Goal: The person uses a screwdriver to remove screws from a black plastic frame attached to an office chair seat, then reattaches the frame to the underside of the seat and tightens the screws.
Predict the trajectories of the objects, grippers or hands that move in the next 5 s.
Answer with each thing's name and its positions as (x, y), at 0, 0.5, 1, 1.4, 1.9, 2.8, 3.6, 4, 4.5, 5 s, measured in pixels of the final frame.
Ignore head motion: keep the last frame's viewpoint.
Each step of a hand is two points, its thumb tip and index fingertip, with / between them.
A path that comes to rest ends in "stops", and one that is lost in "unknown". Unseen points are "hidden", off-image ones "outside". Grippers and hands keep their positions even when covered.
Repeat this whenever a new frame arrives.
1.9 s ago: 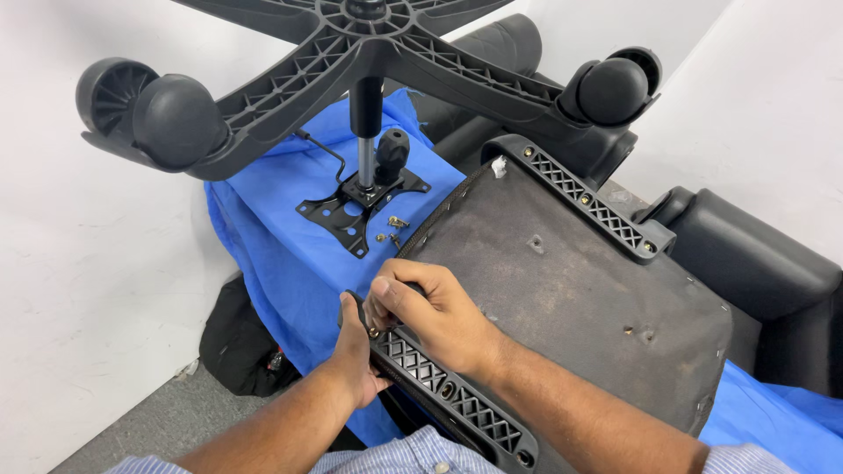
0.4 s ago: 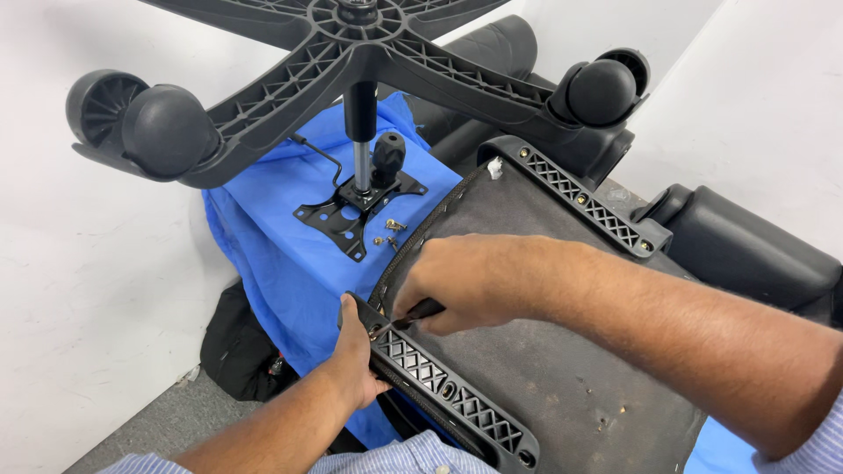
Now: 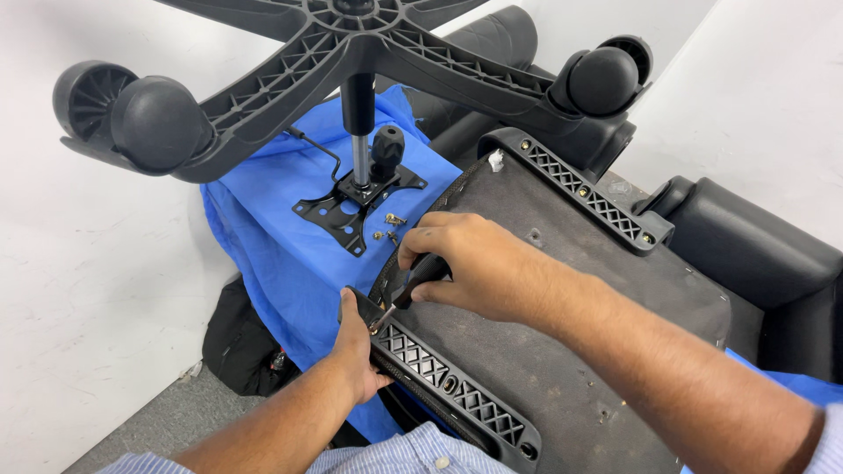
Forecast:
black-handled screwdriver: (411, 286) (412, 282) (407, 283) (396, 288) (405, 279) (379, 278) (400, 278) (400, 268) (403, 271) (407, 266)
brass screw: (374, 328) (378, 332) (382, 331) (385, 329) (387, 323) (345, 317) (376, 323) (374, 316) (378, 311) (385, 309)
right hand: (413, 303)/(409, 268) (392, 245)/(398, 255) (394, 252)/(393, 251) (371, 300)/(363, 285) (403, 248)/(407, 249) (385, 241)/(388, 246) (405, 242)/(403, 246) (405, 232)/(400, 236) (415, 227)/(406, 239) (415, 226)/(403, 233)

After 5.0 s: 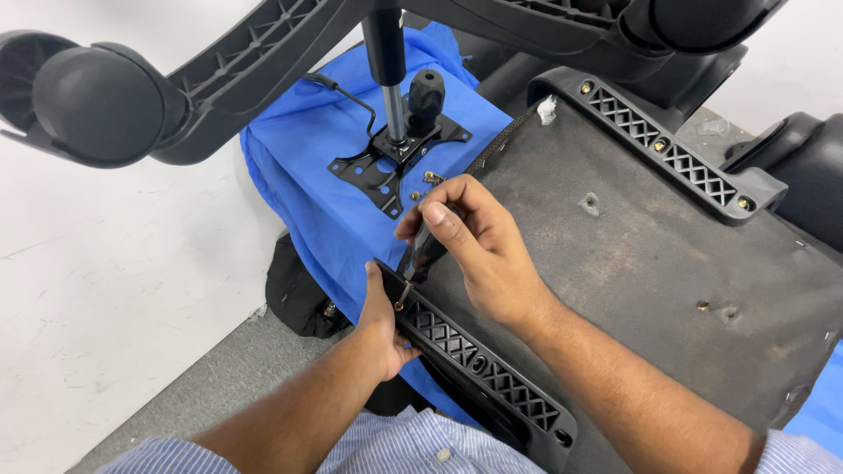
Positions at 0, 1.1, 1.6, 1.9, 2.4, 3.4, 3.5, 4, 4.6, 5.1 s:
black-handled screwdriver: (425, 255) (378, 281) (396, 271) (388, 280) (400, 271) (387, 276) (385, 286) (409, 277) (387, 281) (371, 276)
brass screw: (399, 305) (370, 314) (379, 317) (375, 318) (378, 318) (377, 315) (377, 316) (379, 319) (371, 328) (377, 326)
right hand: (433, 209)/(421, 214) (378, 264)/(364, 262) (397, 246)/(394, 243) (390, 261)/(386, 250) (403, 230)/(392, 253) (386, 253)/(371, 254) (388, 265)/(370, 267) (398, 248)/(402, 270) (371, 294)/(368, 283) (356, 288)/(354, 295)

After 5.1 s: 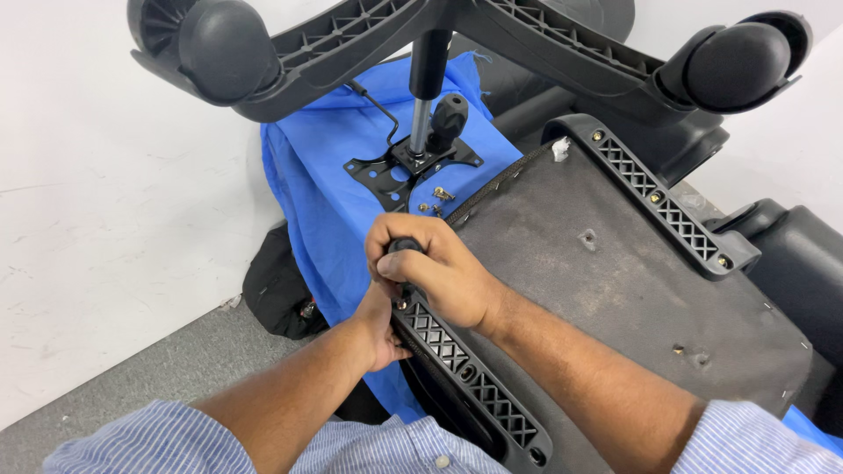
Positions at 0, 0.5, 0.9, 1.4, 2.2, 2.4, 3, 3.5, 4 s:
black-handled screwdriver: (404, 257) (432, 272) (433, 260) (434, 269) (428, 260) (422, 260) (425, 253) (448, 270) (414, 263)
left hand: (390, 258)/(426, 295) (376, 259)/(416, 303) (379, 259)/(409, 298) (377, 258)/(415, 295) (379, 260)/(421, 300) (381, 259)/(422, 301) (379, 259)/(419, 298) (379, 256)/(430, 289) (386, 249)/(427, 295)
right hand: (389, 266)/(384, 273) (436, 254)/(423, 263) (435, 219)/(423, 236) (450, 224)/(434, 245) (421, 237)/(438, 247) (413, 266)/(440, 254) (421, 259)/(412, 223) (419, 260)/(430, 264) (407, 249)/(408, 242)

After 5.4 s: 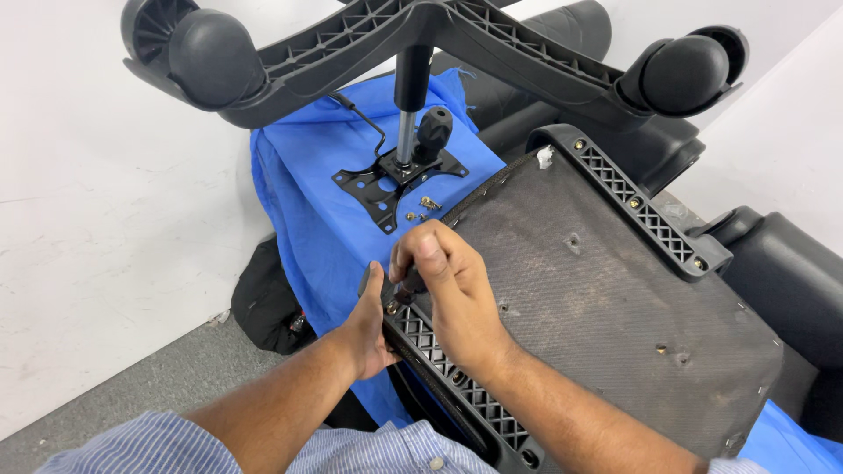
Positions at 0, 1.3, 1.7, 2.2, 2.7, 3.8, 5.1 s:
black-handled screwdriver: (410, 283) (421, 274) (413, 268) (420, 271) (425, 267) (414, 268) (400, 277)
right hand: (427, 241)/(406, 269) (409, 236)/(411, 268) (425, 223)/(403, 246) (424, 244)/(405, 254) (446, 222)/(427, 239) (393, 247)/(404, 251) (379, 297)/(384, 269)

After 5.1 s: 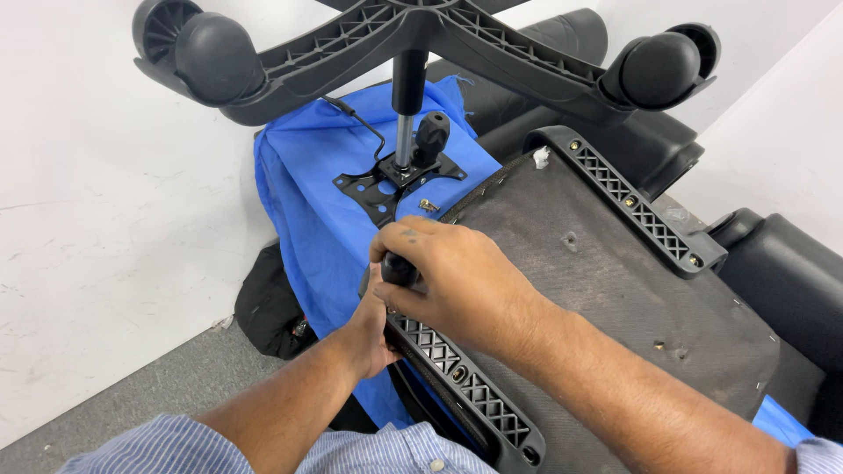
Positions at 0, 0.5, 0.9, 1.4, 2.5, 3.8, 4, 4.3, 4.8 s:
black-handled screwdriver: (398, 271) (399, 281) (404, 279) (412, 271) (486, 296) (379, 312) stops
black plastic lattice armrest frame: (458, 374) (458, 374) (458, 374) (457, 372) (458, 370) (456, 391) stops
right hand: (378, 290)/(382, 263) (362, 305)/(371, 280) (390, 302)/(380, 259) (392, 289)/(384, 237) (509, 329)/(509, 301) (386, 325)/(399, 309) (389, 317)/(396, 306) (397, 322)/(389, 299) (397, 323)/(392, 298)

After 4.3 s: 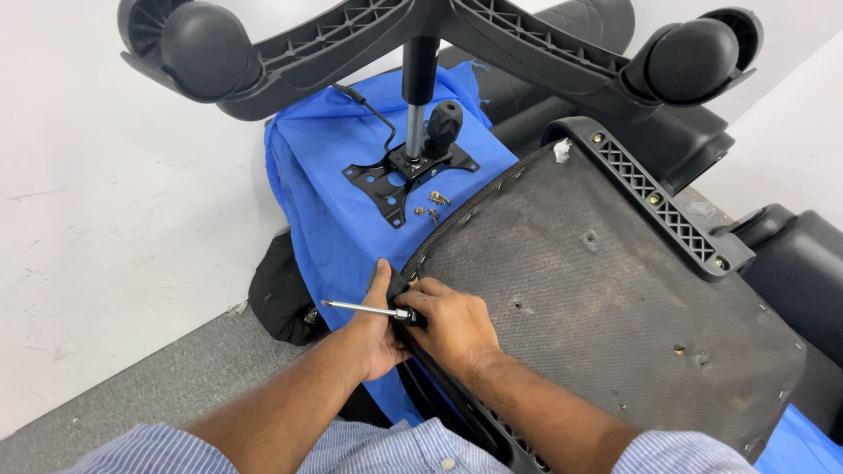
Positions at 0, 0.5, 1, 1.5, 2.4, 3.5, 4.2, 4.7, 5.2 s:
black-handled screwdriver: (387, 312) (388, 311) (390, 308) (395, 309) (397, 297) (439, 303) (423, 284) (417, 281) (417, 281)
right hand: (408, 324)/(399, 300) (408, 324)/(403, 299) (408, 321)/(405, 290) (418, 326)/(403, 298) (406, 310)/(411, 289) (443, 314)/(441, 301) (403, 319)/(411, 302) (403, 321)/(407, 294) (406, 317)/(402, 302)

